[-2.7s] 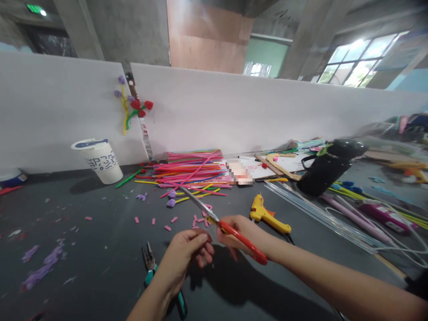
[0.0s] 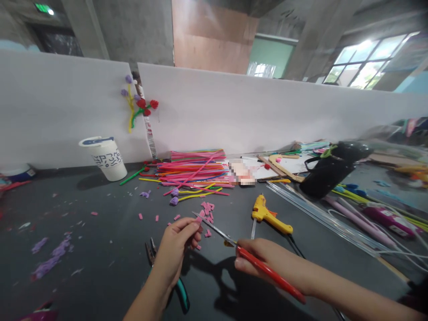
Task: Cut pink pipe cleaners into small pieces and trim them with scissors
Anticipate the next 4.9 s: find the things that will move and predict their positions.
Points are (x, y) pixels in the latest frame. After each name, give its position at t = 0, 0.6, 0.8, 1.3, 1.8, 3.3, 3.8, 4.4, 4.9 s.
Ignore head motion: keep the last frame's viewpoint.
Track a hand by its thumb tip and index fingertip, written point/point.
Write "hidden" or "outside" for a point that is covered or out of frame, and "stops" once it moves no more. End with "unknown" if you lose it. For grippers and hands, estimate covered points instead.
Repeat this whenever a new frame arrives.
red and yellow handled scissors: (238, 248) (236, 250) (236, 251) (237, 251) hidden (233, 216) (242, 218) (245, 216) (246, 215)
short pink pipe cleaner lengths: (201, 217) (199, 223) (199, 223) (200, 223) (206, 231) hidden hidden hidden hidden
pile of pink pipe cleaner pieces: (208, 212) (208, 212) (208, 212) (208, 212) (208, 212) (208, 212) (216, 220) stops
left hand: (200, 224)/(203, 228) (201, 225)/(202, 233) (202, 226)/(202, 234) (202, 228)/(202, 235) (206, 229)/(209, 237) (196, 245)/(197, 229) (212, 233)/(215, 224) (149, 209)/(148, 203) (163, 213)/(161, 208)
right hand: (235, 265)/(250, 268) (232, 263)/(248, 274) (235, 263)/(246, 277) (234, 261)/(246, 279) unknown

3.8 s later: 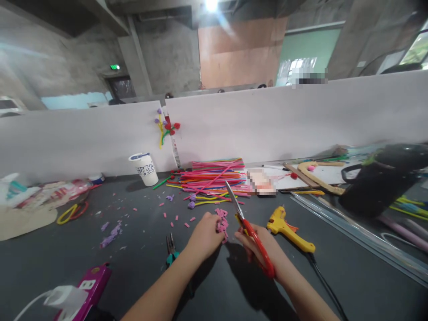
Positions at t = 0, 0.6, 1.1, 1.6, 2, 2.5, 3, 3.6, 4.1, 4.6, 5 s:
red and yellow handled scissors: (245, 223) (248, 222) (249, 221) (253, 219) (247, 221) (248, 220) (250, 219) (254, 218) (255, 217) (256, 217) (261, 215)
left hand: (219, 235)/(223, 228) (171, 209)/(172, 204) (182, 214)/(181, 210) (189, 215)/(188, 211) (177, 218)/(176, 213) unknown
right hand: (235, 232)/(241, 237) (238, 231)/(245, 236) (239, 232)/(244, 236) (244, 230)/(248, 236) (239, 233)/(244, 236) (239, 232)/(244, 235) (241, 229)/(246, 234) (245, 228)/(250, 233) (246, 228)/(251, 232) stops

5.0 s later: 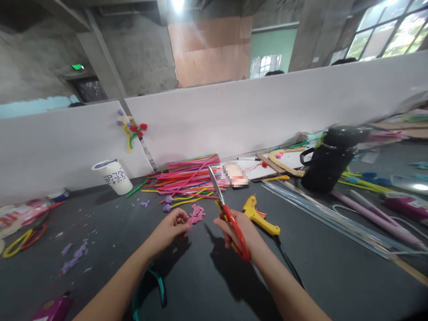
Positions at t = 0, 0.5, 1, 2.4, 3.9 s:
red and yellow handled scissors: (225, 210) (203, 229) (206, 236) (211, 256) (212, 264)
small pink pipe cleaner piece: hidden hidden hidden (199, 267) (171, 239)
left hand: (191, 226)/(189, 223) (193, 242)/(189, 249) (199, 260)/(194, 252) (201, 267)/(197, 264) (173, 245)/(174, 245)
right hand: (214, 223)/(218, 225) (197, 248)/(199, 247) (199, 251)/(200, 252) (203, 276)/(211, 273) (204, 290)/(217, 270)

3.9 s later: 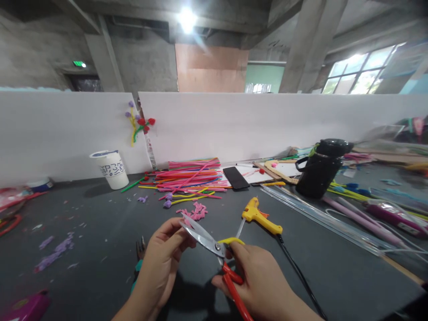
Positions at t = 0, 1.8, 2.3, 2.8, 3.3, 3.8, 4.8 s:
red and yellow handled scissors: (222, 255) hidden (191, 227) (203, 224) (230, 237) (228, 237) (220, 228)
small pink pipe cleaner piece: (185, 222) hidden hidden (201, 234) (203, 236) (217, 260) (216, 246)
right hand: (216, 280)/(227, 262) (231, 188)/(226, 188) (204, 249)/(201, 232) (209, 241)/(210, 234) (223, 248)/(229, 255) (218, 253)/(219, 255) (221, 244)/(220, 246)

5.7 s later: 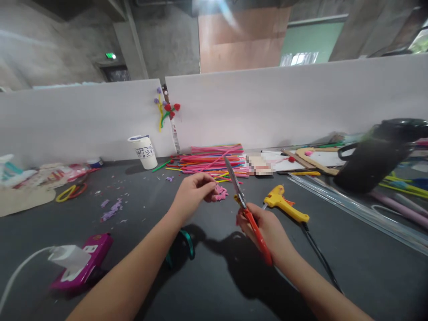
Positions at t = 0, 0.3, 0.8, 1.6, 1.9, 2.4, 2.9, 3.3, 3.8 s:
red and yellow handled scissors: (245, 210) (246, 213) (243, 214) (247, 218) (250, 228) (246, 230) stops
small pink pipe cleaner piece: hidden hidden hidden (237, 222) (218, 203) (210, 201) stops
left hand: (218, 185)/(217, 186) (238, 212)/(238, 213) (237, 227)/(236, 225) (239, 222)/(236, 224) (219, 206)/(218, 206) (213, 203)/(213, 207) stops
right hand: (240, 219)/(242, 225) (241, 221)/(243, 227) (243, 224)/(246, 228) (241, 226)/(249, 229) (243, 241)/(253, 231) (241, 244)/(253, 238) (240, 243)/(253, 241) (239, 244)/(252, 242) (240, 244)/(253, 245)

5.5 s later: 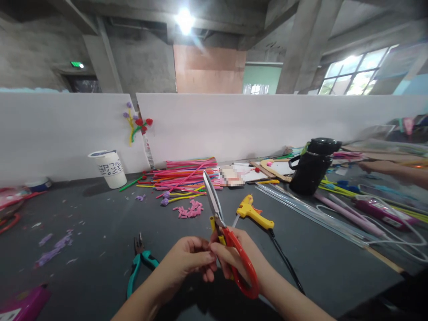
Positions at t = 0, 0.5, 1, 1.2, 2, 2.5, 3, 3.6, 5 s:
red and yellow handled scissors: (223, 230) (227, 227) (223, 235) (221, 232) (221, 247) (220, 247) (220, 247) (232, 234) (222, 232)
small pink pipe cleaner piece: (213, 253) (214, 252) (212, 252) (201, 232) (183, 222) (183, 220) (183, 221) (205, 232) (202, 232)
left hand: (216, 255)/(219, 259) (216, 252)/(218, 259) (213, 254)/(213, 253) (203, 235)/(201, 236) (188, 222)/(189, 226) (188, 223)/(190, 227) (187, 222)/(189, 225) (207, 238)/(208, 241) (204, 237)/(203, 238)
right hand: (211, 245)/(212, 246) (213, 243)/(214, 249) (212, 244)/(214, 247) (212, 247)/(223, 247) (215, 263)/(227, 256) (214, 262)/(226, 255) (214, 261)/(228, 257) (219, 244)/(227, 251) (213, 247)/(223, 246)

